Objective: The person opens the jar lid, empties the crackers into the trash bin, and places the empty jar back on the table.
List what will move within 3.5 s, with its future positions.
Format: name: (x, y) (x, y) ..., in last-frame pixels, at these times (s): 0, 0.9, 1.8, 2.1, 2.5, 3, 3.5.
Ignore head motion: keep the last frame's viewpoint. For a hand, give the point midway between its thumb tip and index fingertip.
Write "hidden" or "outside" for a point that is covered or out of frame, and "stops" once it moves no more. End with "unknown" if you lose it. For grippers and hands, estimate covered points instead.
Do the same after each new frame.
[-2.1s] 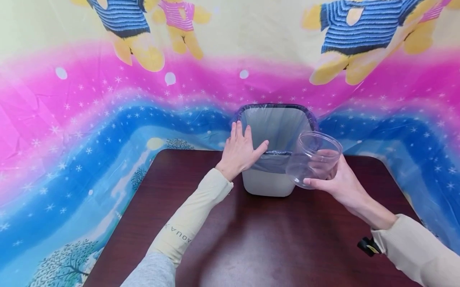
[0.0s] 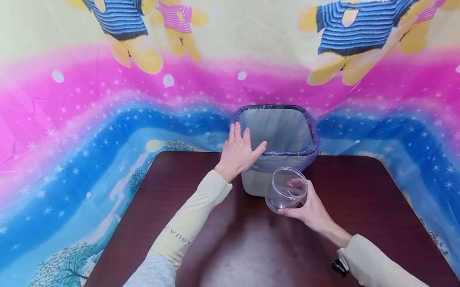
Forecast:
clear plastic jar: (287, 191) (283, 202) (277, 209) (275, 212) (275, 215) (275, 217) (273, 218)
right hand: (289, 196) (286, 206) (281, 213) (280, 216) (280, 219) (279, 221) (278, 223)

